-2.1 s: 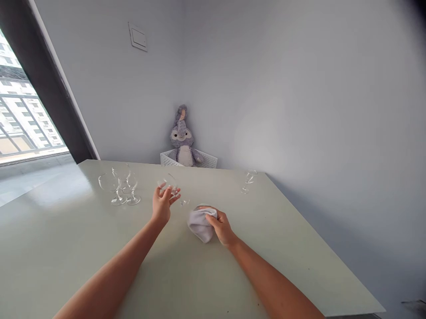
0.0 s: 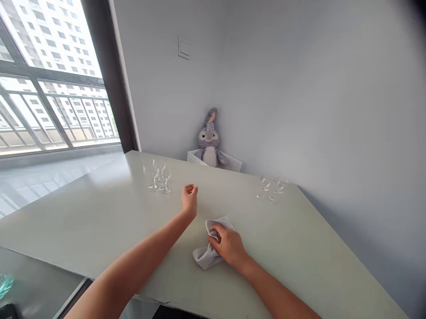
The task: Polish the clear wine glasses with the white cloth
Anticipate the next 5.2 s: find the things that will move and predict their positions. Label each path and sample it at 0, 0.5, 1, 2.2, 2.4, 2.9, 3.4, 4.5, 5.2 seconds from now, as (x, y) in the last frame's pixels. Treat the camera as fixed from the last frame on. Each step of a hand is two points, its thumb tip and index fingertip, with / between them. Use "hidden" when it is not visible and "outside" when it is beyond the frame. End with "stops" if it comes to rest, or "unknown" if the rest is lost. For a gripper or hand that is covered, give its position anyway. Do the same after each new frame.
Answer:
white cloth: (211, 244) (222, 241) (244, 227) (229, 243) (230, 230) (228, 235) (232, 209) (227, 226) (234, 219)
clear wine glass: (164, 180) (163, 180) (207, 185) (223, 230) (232, 214) (229, 222) (228, 206) (236, 204) (222, 203)
left hand: (196, 187)/(193, 187) (172, 180)/(161, 179) (210, 191)/(202, 179) (225, 226)/(216, 235) (228, 217)/(226, 213) (227, 221)/(218, 229) (218, 209)/(217, 209) unknown
right hand: (210, 237)/(210, 232) (227, 225)/(226, 227) (260, 209)/(255, 212) (237, 235)/(235, 242) (240, 212)/(234, 220) (237, 228)/(234, 236) (227, 235)/(227, 211) (235, 217)/(227, 217) (235, 223)/(231, 213)

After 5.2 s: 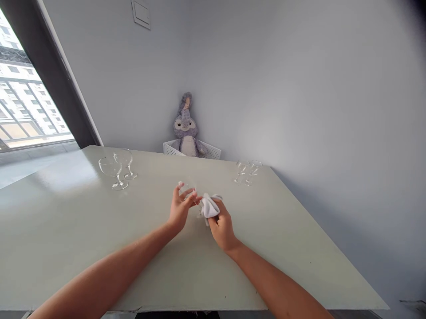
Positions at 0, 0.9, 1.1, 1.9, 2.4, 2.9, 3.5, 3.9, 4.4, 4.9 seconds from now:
white cloth: (210, 207) (198, 219) (198, 219) (198, 219) (198, 219) (190, 218) (221, 203) (207, 212) (210, 226) (209, 222)
clear wine glass: (188, 193) (207, 201) (227, 188) (256, 180) stops
clear wine glass: (113, 171) (113, 171) (113, 171) (113, 171) (107, 172) (117, 171) (183, 184) (193, 194) (203, 202) (205, 205)
left hand: (192, 192)/(185, 185) (208, 213)/(199, 189) (207, 210)/(199, 188) (182, 188)/(177, 185) (128, 177)/(112, 181) (134, 174)/(120, 173) (188, 190)/(178, 175) (197, 200)/(193, 183) (199, 205)/(206, 195) (202, 210)/(202, 199)
right hand: (210, 211)/(205, 203) (203, 214)/(203, 217) (220, 199)/(218, 202) (254, 191)/(255, 189) (246, 190)/(248, 192) (190, 235)/(192, 225) (239, 190)/(228, 191) (213, 206)/(207, 207) (211, 202)/(205, 206) (211, 205)/(210, 208)

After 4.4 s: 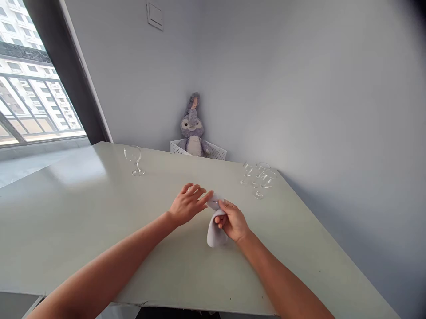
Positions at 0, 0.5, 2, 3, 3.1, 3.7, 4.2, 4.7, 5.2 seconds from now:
white cloth: (216, 226) (215, 221) (219, 202) (200, 212) (192, 215) (187, 217) stops
clear wine glass: (211, 201) (213, 204) (217, 199) (196, 188) (191, 185) (209, 192) (217, 196) (253, 181) (252, 181)
left hand: (205, 204)/(212, 194) (209, 209)/(209, 198) (208, 208)/(212, 193) (202, 190)/(200, 186) (198, 188)/(201, 188) (209, 198)/(202, 180) (216, 208)/(211, 187) (204, 196)/(203, 188) (184, 182)/(183, 176)
right hand: (218, 202)/(211, 205) (218, 204)/(216, 208) (232, 194)/(222, 193) (205, 224)/(193, 216) (204, 224)/(192, 215) (215, 211)/(212, 201) (212, 209)/(209, 206) (243, 190)/(242, 189) unknown

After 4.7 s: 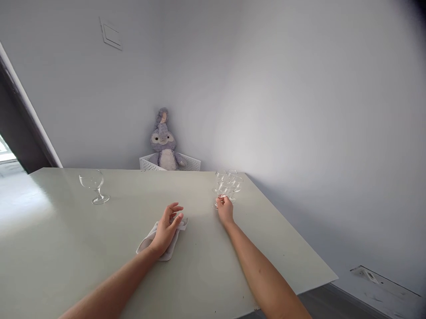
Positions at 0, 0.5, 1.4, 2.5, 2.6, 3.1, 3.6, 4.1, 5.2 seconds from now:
white cloth: (160, 241) (160, 241) (172, 225) (178, 234) (178, 232) (186, 236) (188, 230) (186, 227) (193, 201)
clear wine glass: (94, 186) (94, 186) (104, 188) (178, 221) (179, 220) (184, 220) (185, 215) (184, 216) (173, 210)
left hand: (180, 214)/(179, 205) (157, 203)/(156, 197) (115, 188)/(111, 189) (174, 220)/(176, 206) (174, 221)/(178, 207) (180, 225)/(179, 222) (180, 224)/(179, 219) (178, 223)/(178, 220) (171, 217)/(166, 228)

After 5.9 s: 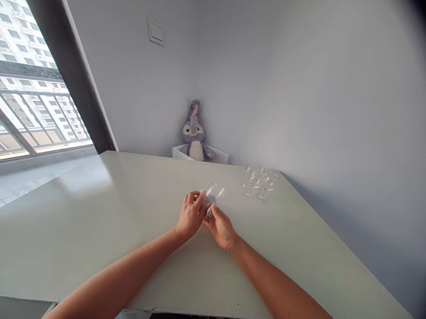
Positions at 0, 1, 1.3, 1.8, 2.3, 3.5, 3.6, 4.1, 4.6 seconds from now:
white cloth: (211, 206) (205, 201) (198, 216) (204, 225) (207, 222) (212, 225) (210, 222) (214, 225) (215, 196)
clear wine glass: (214, 195) (188, 189) (179, 181) (211, 203) (260, 193) stops
left hand: (205, 204)/(207, 193) (195, 190)/(192, 191) (189, 186)/(176, 178) (213, 214)/(207, 193) (211, 224)/(218, 211) (205, 222)/(221, 208) (202, 217)/(215, 207) (209, 199)/(211, 189) (231, 208)/(227, 195)
right hand: (216, 202)/(204, 200) (207, 212)/(207, 198) (202, 221)/(202, 218) (214, 206)/(211, 207) (257, 203)/(254, 204) (223, 213)/(218, 210) (227, 215)/(225, 216) (242, 220)/(239, 226) (241, 223)/(239, 229)

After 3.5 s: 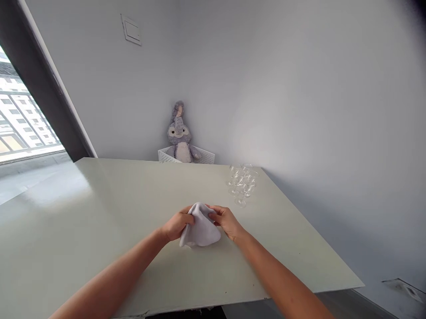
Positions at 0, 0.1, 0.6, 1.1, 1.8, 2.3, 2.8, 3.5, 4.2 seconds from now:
white cloth: (200, 226) (199, 223) (203, 225) (203, 197) (72, 205) (185, 244) (199, 251) (200, 260) (200, 260)
clear wine glass: (235, 183) (235, 183) (235, 183) (235, 183) (235, 183) (235, 183) (235, 183) (235, 183) (219, 188)
clear wine glass: (242, 191) (242, 191) (242, 191) (242, 191) (242, 191) (242, 191) (240, 188) (216, 196) (168, 180)
left hand: (193, 224)/(208, 209) (190, 220)/(203, 209) (196, 201)/(198, 192) (219, 208)/(214, 195) (107, 198)/(99, 194) (189, 261)/(200, 245) (214, 274)/(224, 256) (205, 206)/(204, 197) (172, 185)/(172, 184)
right hand: (210, 214)/(206, 211) (214, 215)/(212, 216) (228, 217)/(226, 224) (227, 220)/(226, 226) (228, 219)/(227, 226) (245, 204)/(248, 199) (237, 197)/(240, 188) (222, 202)/(217, 193) (217, 195)/(215, 194)

